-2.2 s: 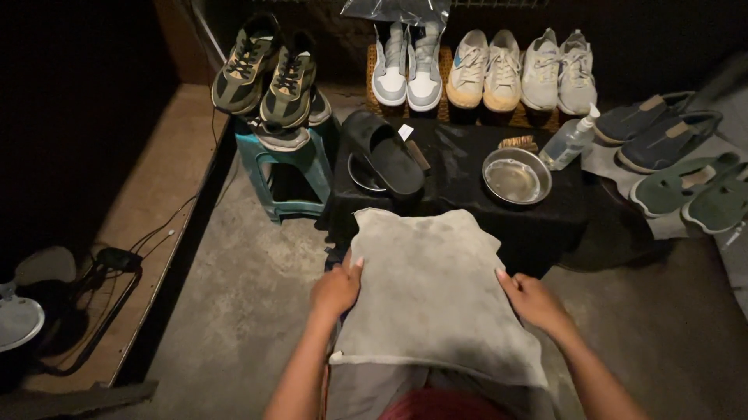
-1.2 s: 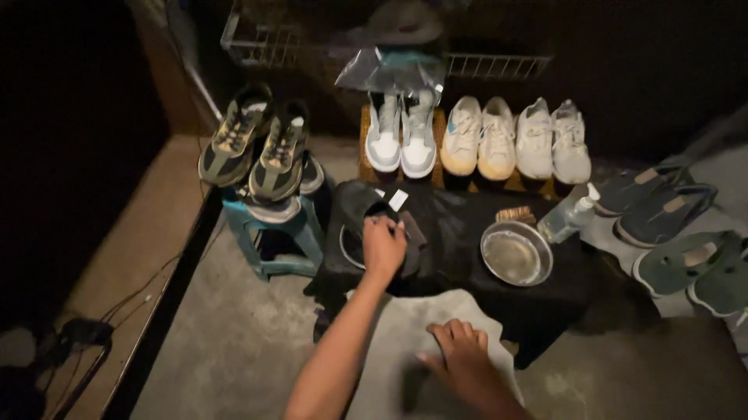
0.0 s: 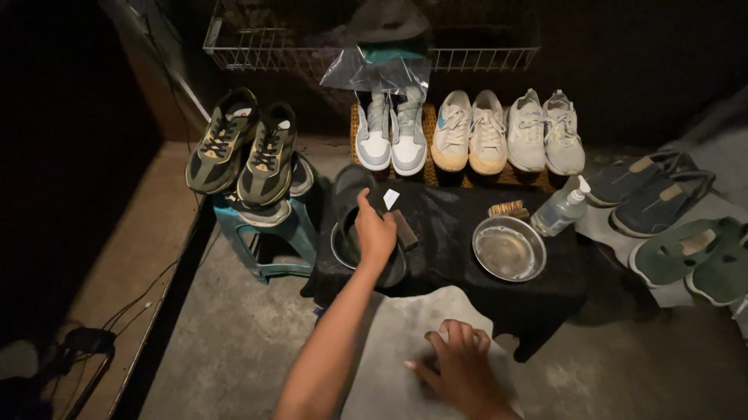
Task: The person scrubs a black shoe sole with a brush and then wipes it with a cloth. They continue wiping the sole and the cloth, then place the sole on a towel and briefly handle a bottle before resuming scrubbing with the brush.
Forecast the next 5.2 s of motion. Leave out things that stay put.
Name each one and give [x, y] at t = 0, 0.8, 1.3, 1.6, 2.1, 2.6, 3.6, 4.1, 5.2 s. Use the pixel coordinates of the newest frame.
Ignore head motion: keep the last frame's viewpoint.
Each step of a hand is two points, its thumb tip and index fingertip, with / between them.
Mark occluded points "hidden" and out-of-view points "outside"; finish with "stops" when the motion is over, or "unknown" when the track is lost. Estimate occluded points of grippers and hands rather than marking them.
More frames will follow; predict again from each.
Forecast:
black slide sandal: [365, 222] [418, 375] [416, 395] [415, 397] [422, 385] [426, 358] [422, 332] [425, 336] [428, 342]
dark brown wooden brush: [404, 229] [404, 229] [404, 229] [404, 229] [404, 229] [404, 229] [407, 228] [505, 232] [525, 227]
left hand: [385, 214]/[367, 190] [421, 345]/[426, 325] [368, 410]/[364, 381] outside outside/[389, 393] [387, 390]/[391, 369] [382, 365]/[385, 347] [381, 367]/[387, 357] [380, 365]/[386, 351]
right hand: [409, 366]/[430, 343] [503, 336]/[500, 306] [463, 351]/[479, 336] [461, 356]/[483, 343] [490, 366]/[487, 336] [447, 263]/[444, 258] [419, 253]/[392, 209] [503, 251]/[493, 221] [515, 247]/[517, 209]

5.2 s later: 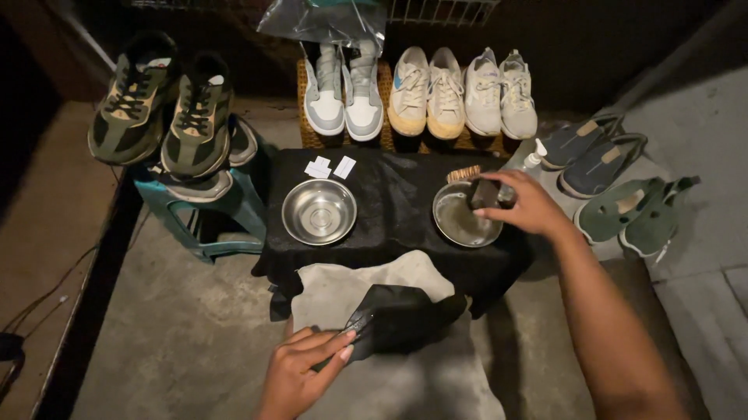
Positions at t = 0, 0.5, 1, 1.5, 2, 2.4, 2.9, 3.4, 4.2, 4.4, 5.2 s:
black slide sandal: [397, 321] [395, 323] [396, 322] [395, 323] [395, 321] [394, 317] [395, 316] [393, 316] [396, 318] [397, 317] [391, 363]
dark brown wooden brush: [489, 195] [521, 165] [511, 175] [488, 193] [477, 202] [495, 203] [500, 201] [497, 204] [528, 179] [479, 199] [473, 351]
left hand: [348, 349]/[354, 334] [349, 354]/[353, 336] [348, 352]/[352, 335] [352, 354]/[354, 332] [351, 352]/[355, 332] [351, 346]/[354, 329] [352, 346]/[356, 325] [349, 348]/[354, 327] [349, 351]/[354, 332] [350, 351]/[356, 331] [365, 404]/[367, 389]
right hand: [480, 215]/[481, 176] [509, 180]/[513, 144] [523, 168]/[520, 166] [497, 187]/[495, 192] [480, 196]/[483, 199] [490, 200]/[487, 199] [495, 191]/[500, 184] [498, 196]/[501, 185] [532, 194]/[545, 164] [487, 197]/[487, 188] [447, 366]/[484, 321]

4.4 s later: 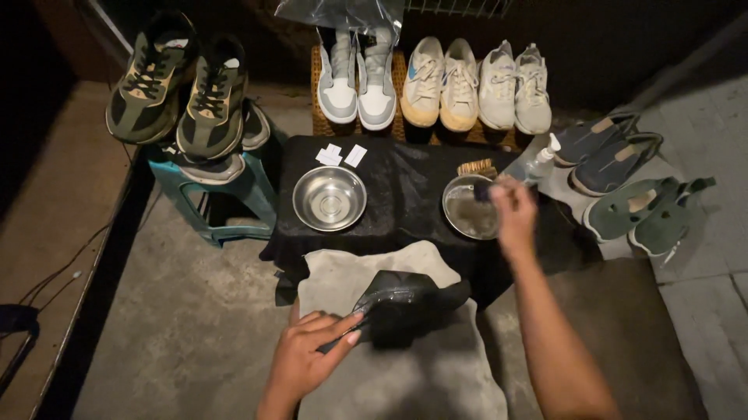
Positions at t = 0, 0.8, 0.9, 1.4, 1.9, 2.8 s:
black slide sandal: [402, 303] [395, 347] [396, 357] [384, 371] [383, 364] [403, 357]
dark brown wooden brush: [489, 191] [477, 334] [476, 349] [451, 357] [455, 343] [386, 395]
left hand: [355, 334]/[361, 316] [369, 385]/[371, 370] [372, 396]/[374, 382] [345, 397]/[357, 379] [314, 392]/[346, 384] [320, 392]/[353, 391]
right hand: [496, 190]/[496, 181] [450, 352]/[488, 310] [444, 362]/[489, 326] [414, 367]/[459, 342] [423, 351]/[459, 322] [352, 416]/[377, 379]

